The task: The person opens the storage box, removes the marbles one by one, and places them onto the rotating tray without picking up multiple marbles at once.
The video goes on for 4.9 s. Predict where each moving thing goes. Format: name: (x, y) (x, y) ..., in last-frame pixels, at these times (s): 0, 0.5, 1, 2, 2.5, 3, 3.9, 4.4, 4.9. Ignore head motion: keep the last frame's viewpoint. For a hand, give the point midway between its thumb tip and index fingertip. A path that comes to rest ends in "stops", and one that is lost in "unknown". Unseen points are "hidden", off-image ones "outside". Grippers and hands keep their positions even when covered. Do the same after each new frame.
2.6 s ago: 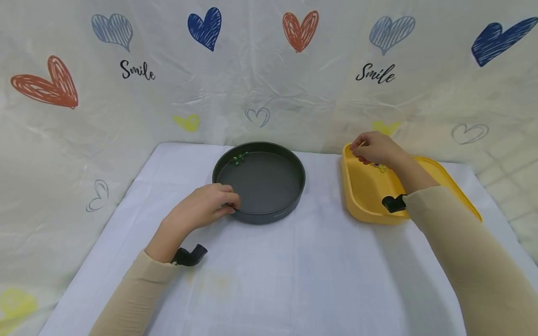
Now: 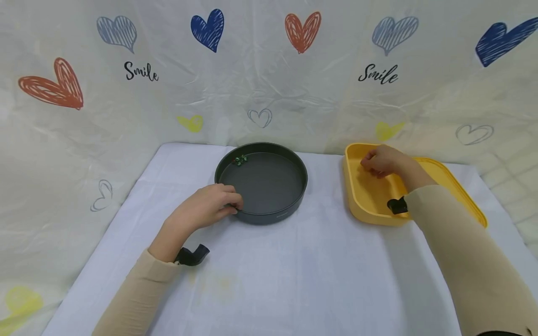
green glass marble: hidden hidden (338, 158) (304, 166) (287, 175) (272, 187) (262, 198) (232, 165) (232, 165)
right hand: (370, 166) (361, 161) (346, 158) (312, 167) (295, 175) (281, 186) (271, 198) (270, 198) (279, 187)

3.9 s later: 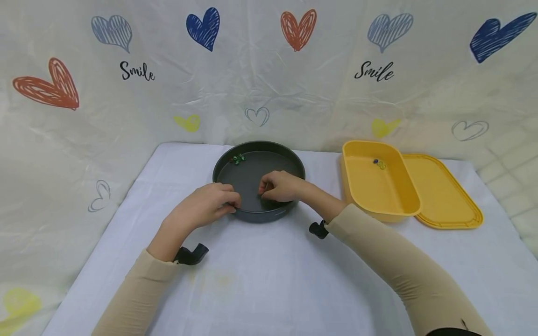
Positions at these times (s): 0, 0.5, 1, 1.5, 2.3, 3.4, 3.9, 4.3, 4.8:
green glass marble: (260, 196) (229, 162) stops
right hand: (269, 196) (268, 197) (277, 185) (307, 160) (347, 144) (375, 164) (374, 164) unknown

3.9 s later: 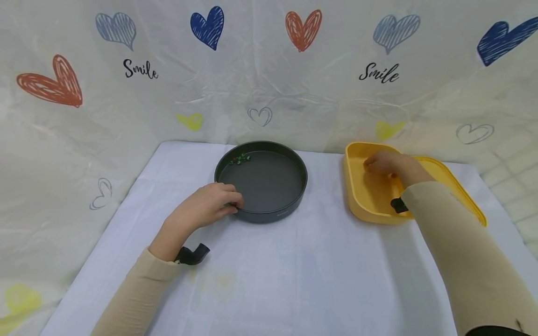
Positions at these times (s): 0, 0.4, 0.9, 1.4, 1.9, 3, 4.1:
dark blue marble: hidden hidden hidden hidden hidden (305, 163) (269, 179)

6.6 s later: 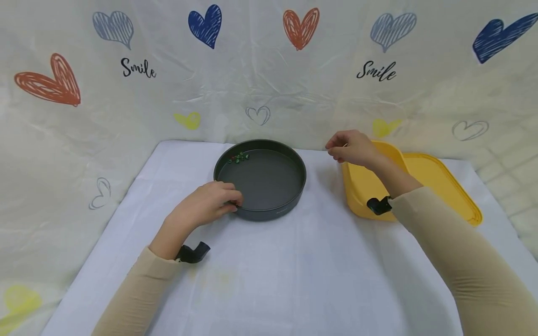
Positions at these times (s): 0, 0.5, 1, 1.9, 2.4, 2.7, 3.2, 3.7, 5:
yellow-green glass marble: hidden hidden hidden hidden hidden hidden (336, 154) (310, 161) (273, 182)
right hand: (336, 151) (364, 147) (377, 158) (380, 166) (372, 163) (362, 154) (343, 155) (319, 161) (282, 182)

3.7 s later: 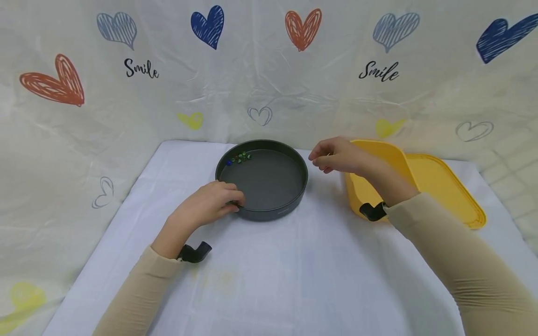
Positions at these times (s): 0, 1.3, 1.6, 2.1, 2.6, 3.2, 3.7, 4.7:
yellow-green glass marble: (311, 161) (274, 182) (271, 186) (270, 191) (274, 194) hidden hidden (228, 166)
right hand: (321, 161) (283, 182) (280, 186) (279, 190) (279, 191) (293, 173) (322, 156) (372, 150)

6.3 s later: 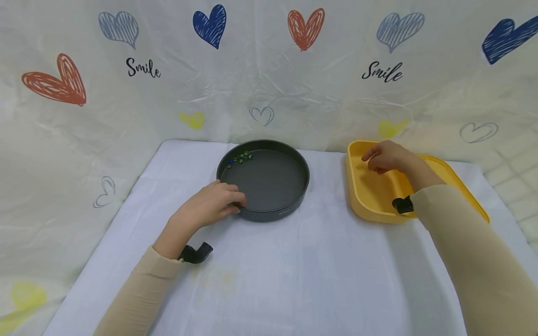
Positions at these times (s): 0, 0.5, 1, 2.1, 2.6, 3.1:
clear yellowish marble: hidden (353, 156) (334, 157) (301, 168) (286, 174) (272, 182)
right hand: (374, 165) (361, 157) (344, 158) (310, 168) (296, 174) (282, 182)

